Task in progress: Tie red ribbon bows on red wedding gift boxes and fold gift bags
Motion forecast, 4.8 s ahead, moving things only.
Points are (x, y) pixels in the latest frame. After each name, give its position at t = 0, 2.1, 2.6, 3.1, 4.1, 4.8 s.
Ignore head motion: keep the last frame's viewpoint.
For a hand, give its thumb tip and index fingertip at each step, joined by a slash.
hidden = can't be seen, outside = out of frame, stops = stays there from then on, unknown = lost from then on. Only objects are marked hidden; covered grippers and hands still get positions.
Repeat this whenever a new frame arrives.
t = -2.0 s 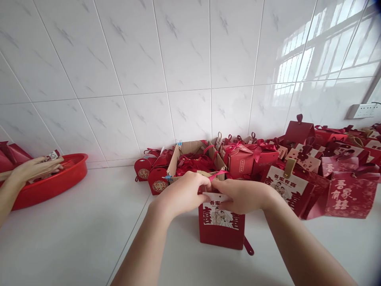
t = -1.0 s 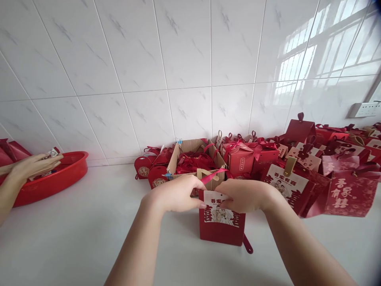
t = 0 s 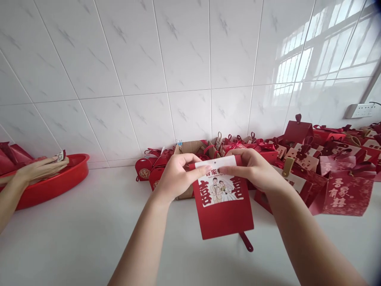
red wedding gift box with bride-and-groom card: (223, 199) hidden (144, 187) (164, 199) (205, 209) (204, 210)
dark red handle strap with flower-shaped end: (245, 239) (239, 226) (221, 208) (219, 173) (230, 150) (244, 147)
right hand: (221, 170)/(222, 168) (226, 207)/(229, 207) (227, 184)/(223, 181) (229, 161)/(230, 150) (233, 148)/(226, 143) (241, 146)/(240, 136)

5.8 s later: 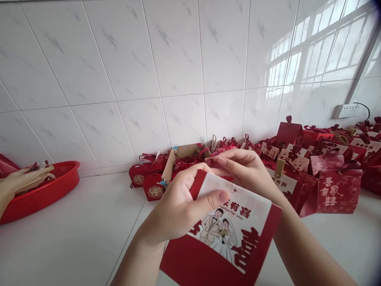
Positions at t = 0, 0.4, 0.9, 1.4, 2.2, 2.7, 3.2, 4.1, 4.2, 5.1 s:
red wedding gift box with bride-and-groom card: (219, 234) (209, 225) (203, 224) (208, 225) (224, 232) (224, 234) (233, 240) (217, 225) (219, 227) (230, 235)
dark red handle strap with flower-shaped end: (212, 162) (209, 160) (215, 158) (217, 159) (223, 156) (224, 160) (226, 161) (201, 144) (202, 146) (205, 153)
left hand: (232, 198)/(223, 187) (222, 189)/(212, 181) (216, 182)/(210, 169) (219, 185)/(206, 184) (229, 185)/(215, 184) (223, 177)/(213, 184) (227, 183)/(219, 190) (224, 179)/(220, 170) (224, 180)/(219, 174) (237, 194)/(226, 196)
right hand: (219, 161)/(217, 161) (214, 161)/(220, 155) (219, 162)/(217, 152) (217, 161)/(216, 153) (222, 160)/(219, 150) (225, 169)/(219, 155) (228, 157)/(221, 154) (226, 152)/(226, 157) (229, 150)/(227, 157) (230, 147)/(225, 156)

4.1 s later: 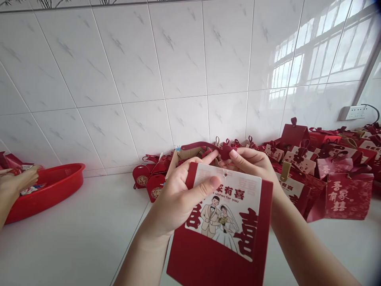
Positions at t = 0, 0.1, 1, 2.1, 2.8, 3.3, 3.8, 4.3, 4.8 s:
red wedding gift box with bride-and-groom card: (220, 226) (222, 228) (234, 237) (218, 226) (216, 226) (214, 202) (222, 197) (220, 213) (217, 196)
dark red handle strap with flower-shaped end: (204, 145) (204, 146) (208, 153) (226, 169) (229, 177) (220, 160) (221, 154) (183, 166) (204, 155)
left hand: (227, 179)/(223, 170) (227, 180)/(222, 174) (241, 195)/(229, 197) (229, 188)/(217, 186) (229, 195)/(217, 189) (215, 168)/(206, 169) (189, 158)/(196, 156) (172, 159)/(172, 160) (197, 173)/(206, 163)
right hand: (229, 152)/(229, 157) (232, 151)/(230, 157) (233, 148)/(228, 156) (228, 172)/(235, 183) (230, 181)/(239, 197) (227, 181)/(223, 177) (229, 165)/(220, 161) (214, 184)/(206, 182) (212, 168)/(212, 170)

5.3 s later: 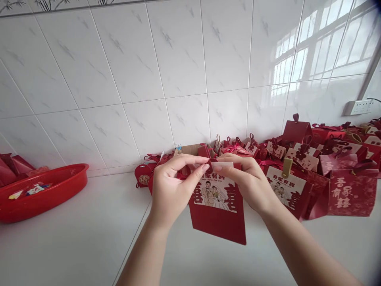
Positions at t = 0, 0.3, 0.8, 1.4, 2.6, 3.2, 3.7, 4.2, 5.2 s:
red wedding gift box with bride-and-groom card: (218, 201) (219, 203) (217, 203) (217, 202) (218, 203) (218, 203) (219, 202) (219, 203) (218, 209)
right hand: (214, 166)/(213, 175) (216, 164)/(208, 170) (213, 169)/(210, 173) (217, 170)/(220, 176) (217, 172)/(223, 180) (217, 172)/(221, 179) (217, 170)/(216, 174) (216, 174)/(217, 178) (211, 179)/(221, 181)

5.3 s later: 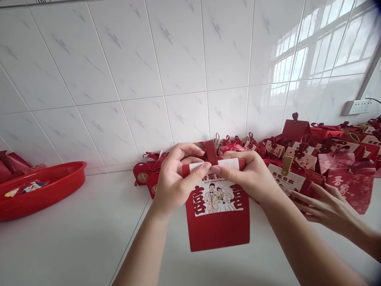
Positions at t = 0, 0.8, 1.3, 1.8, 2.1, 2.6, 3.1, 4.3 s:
red wedding gift box with bride-and-groom card: (217, 204) (218, 208) (217, 207) (220, 213) (218, 211) (216, 208) (215, 204) (215, 202)
left hand: (208, 164)/(202, 155) (208, 165)/(206, 169) (209, 167)/(199, 161) (208, 167)/(209, 160) (205, 169)/(208, 171) (213, 170)/(212, 174) (211, 163)/(209, 164) (210, 160)/(201, 160)
right hand: (211, 175)/(223, 178) (211, 178)/(219, 172) (218, 161)/(221, 175) (218, 157)/(223, 173) (218, 155)/(222, 172) (217, 158)/(218, 169) (218, 158)/(223, 173) (218, 158)/(224, 173)

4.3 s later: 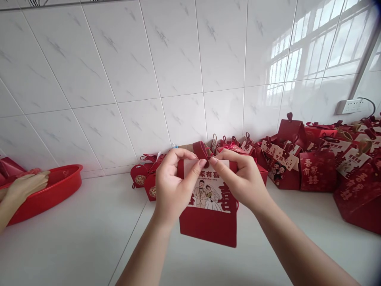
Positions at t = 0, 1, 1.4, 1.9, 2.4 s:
left hand: (203, 161)/(195, 162) (203, 162)/(204, 161) (206, 167)/(206, 162) (202, 168)/(207, 162) (203, 166)/(202, 167)
right hand: (212, 159)/(217, 174) (211, 172)/(214, 175) (212, 170)/(214, 174) (214, 171)/(215, 174) (210, 173)/(216, 177)

